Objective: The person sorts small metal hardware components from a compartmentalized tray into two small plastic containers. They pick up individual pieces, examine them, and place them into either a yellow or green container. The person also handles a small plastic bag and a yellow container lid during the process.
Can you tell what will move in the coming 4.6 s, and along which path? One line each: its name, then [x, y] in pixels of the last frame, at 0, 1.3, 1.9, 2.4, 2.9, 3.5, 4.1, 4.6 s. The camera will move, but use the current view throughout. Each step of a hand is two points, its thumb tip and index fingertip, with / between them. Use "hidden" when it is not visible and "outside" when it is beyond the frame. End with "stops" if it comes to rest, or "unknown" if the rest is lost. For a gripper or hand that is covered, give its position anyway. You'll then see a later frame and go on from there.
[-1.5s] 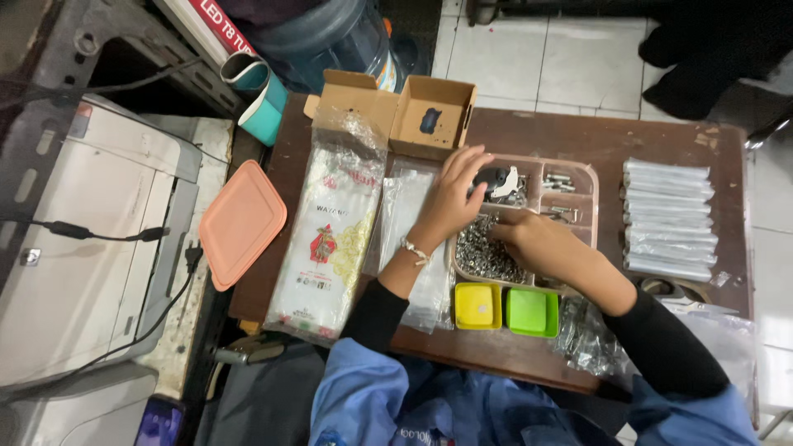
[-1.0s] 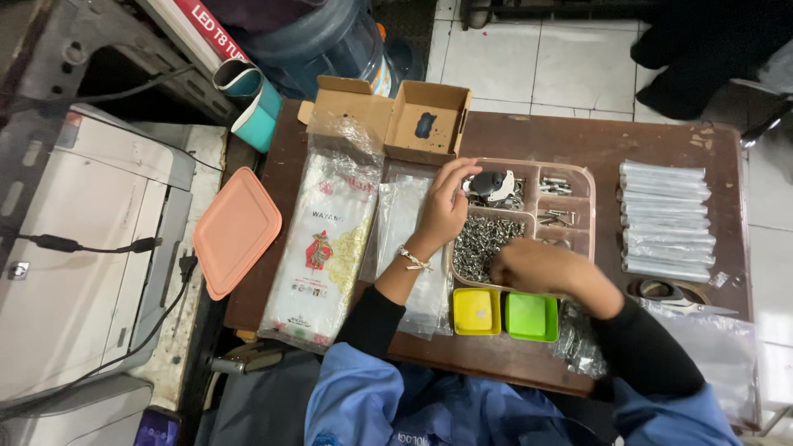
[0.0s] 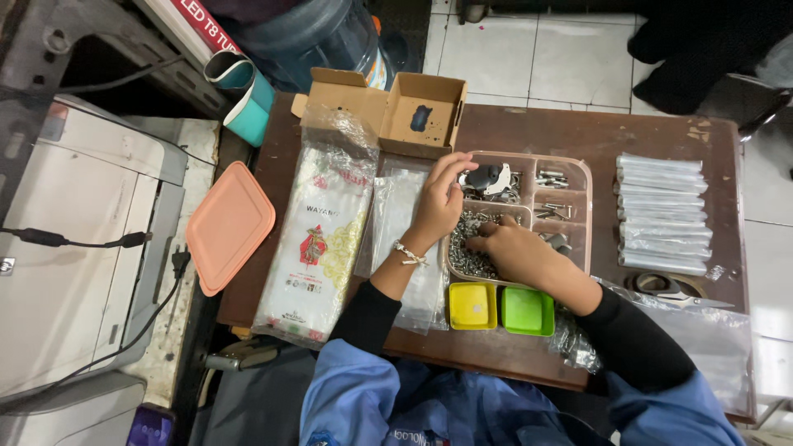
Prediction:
pinch of small metal screws: hidden [489, 227] [490, 214] [489, 224] hidden hidden [466, 310] [464, 314]
right hand: [497, 253]/[472, 248] [498, 224]/[492, 231] [496, 209]/[486, 214] [487, 229]/[492, 228] [485, 248]/[491, 251] [465, 294]/[469, 296] [465, 306]/[455, 289] [487, 300]/[470, 306]

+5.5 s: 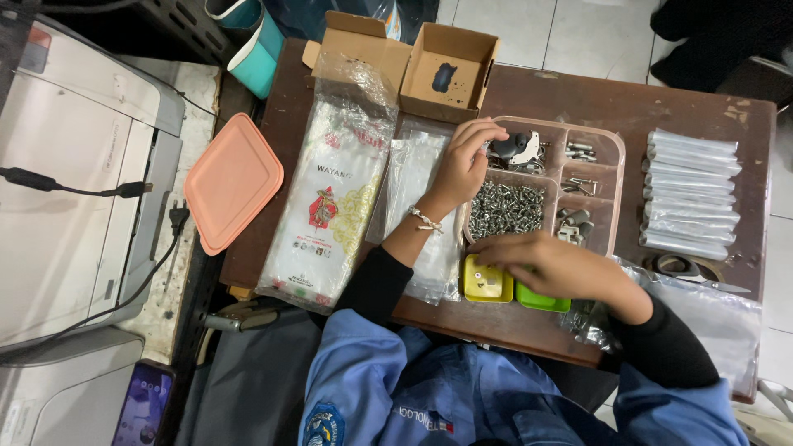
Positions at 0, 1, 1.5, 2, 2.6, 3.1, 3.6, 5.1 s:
left hand: [479, 151]/[507, 138] [493, 151]/[515, 135] [490, 151]/[541, 158] [493, 156]/[539, 161] [495, 157]/[537, 165] [495, 159]/[506, 184] [493, 159]/[513, 178] [492, 167]/[525, 172]
right hand: [503, 264]/[472, 267] [532, 195]/[516, 185] [521, 199]/[507, 188] [521, 198]/[510, 191] [522, 190]/[505, 186] [515, 187]/[505, 186] [520, 185]/[510, 184] [509, 188]/[510, 184]

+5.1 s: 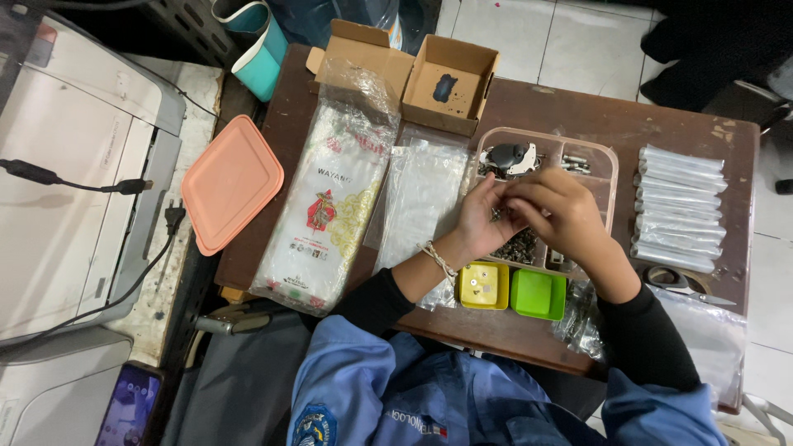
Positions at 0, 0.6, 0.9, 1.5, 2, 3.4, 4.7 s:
handful of small metal screws: [498, 213] [465, 184] [473, 182] [491, 208] stops
left hand: [489, 176]/[521, 182] [477, 175]/[485, 133] [470, 159]/[499, 136] [487, 168]/[528, 163] stops
right hand: [507, 197]/[508, 193] [509, 236]/[490, 206] [508, 235]/[496, 225] [513, 202]/[511, 195] [509, 200]/[507, 195] [508, 199]/[503, 194] [509, 198]/[501, 185]

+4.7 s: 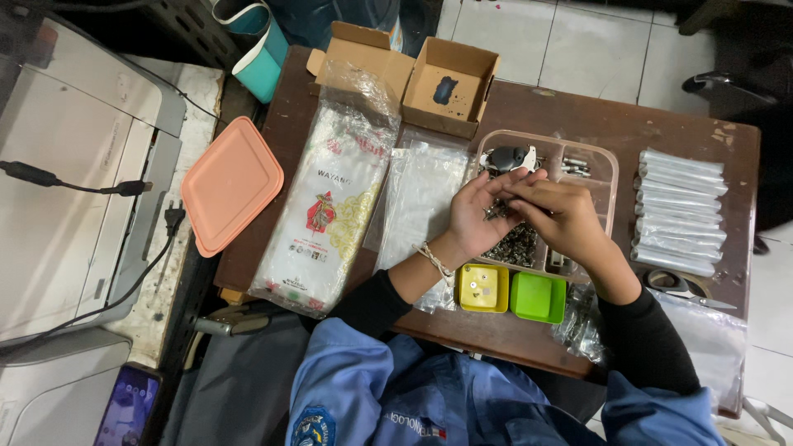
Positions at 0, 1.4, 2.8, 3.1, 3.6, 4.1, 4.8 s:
handful of small metal screws: [496, 211] [499, 215] [470, 192] [478, 193] [497, 215] hidden hidden
left hand: [486, 170]/[526, 169] [489, 181]/[517, 180] [469, 172]/[492, 151] [476, 166]/[501, 153] [492, 181]/[526, 174] [481, 183]/[476, 224] [522, 306]/[512, 308]
right hand: [510, 200]/[502, 187] [510, 198]/[505, 191] [516, 237]/[499, 218] [520, 225]/[512, 222] [517, 206]/[514, 199] [556, 172]/[561, 162] [561, 174]/[567, 164]

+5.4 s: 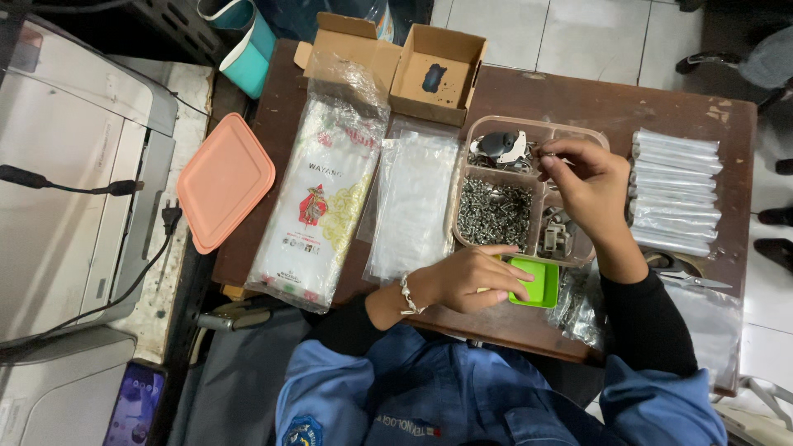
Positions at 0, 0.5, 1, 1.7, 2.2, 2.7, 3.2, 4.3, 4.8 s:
few small metal screws: hidden hidden [525, 171] [491, 190] [494, 189] [493, 188] [470, 175] hidden hidden
left hand: [506, 293]/[527, 300] [499, 321]/[527, 289] [484, 157]/[526, 154] [479, 149]/[522, 142] [480, 149]/[524, 141] [475, 149]/[519, 142] [457, 142]/[485, 141] [433, 173]/[454, 198] [466, 136]/[501, 129]
right hand: [542, 163]/[546, 150] [545, 159]/[549, 148] [530, 169]/[529, 158] [512, 179]/[509, 173] [512, 179]/[506, 173] [516, 173]/[509, 169] [534, 152]/[526, 145] [504, 218]/[493, 207] [505, 187]/[498, 181]

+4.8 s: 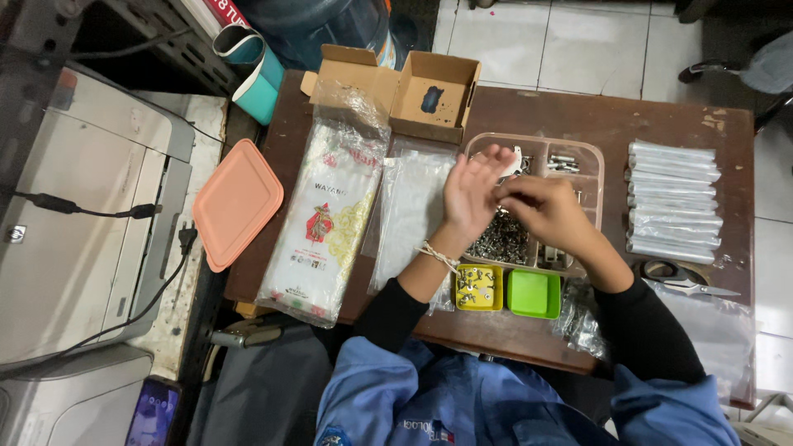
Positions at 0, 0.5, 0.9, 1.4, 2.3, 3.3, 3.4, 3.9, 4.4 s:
few small metal screws: [499, 193] [491, 210] [490, 209] [469, 193] [474, 200] [484, 214] [476, 214] hidden hidden
left hand: [462, 156]/[496, 148] [470, 167]/[515, 160] [467, 169]/[509, 161] [440, 158]/[476, 144] [446, 163]/[478, 152] [470, 174]/[498, 166] [463, 175]/[481, 182] [457, 239]/[500, 275] [455, 130]/[483, 130]
right hand: [500, 203]/[494, 197] [500, 199]/[495, 193] [506, 194]/[492, 186] [508, 229]/[513, 226] [524, 233]/[525, 220] [496, 211]/[495, 201] [516, 198]/[513, 194] [539, 185]/[535, 189] [499, 233]/[484, 216]

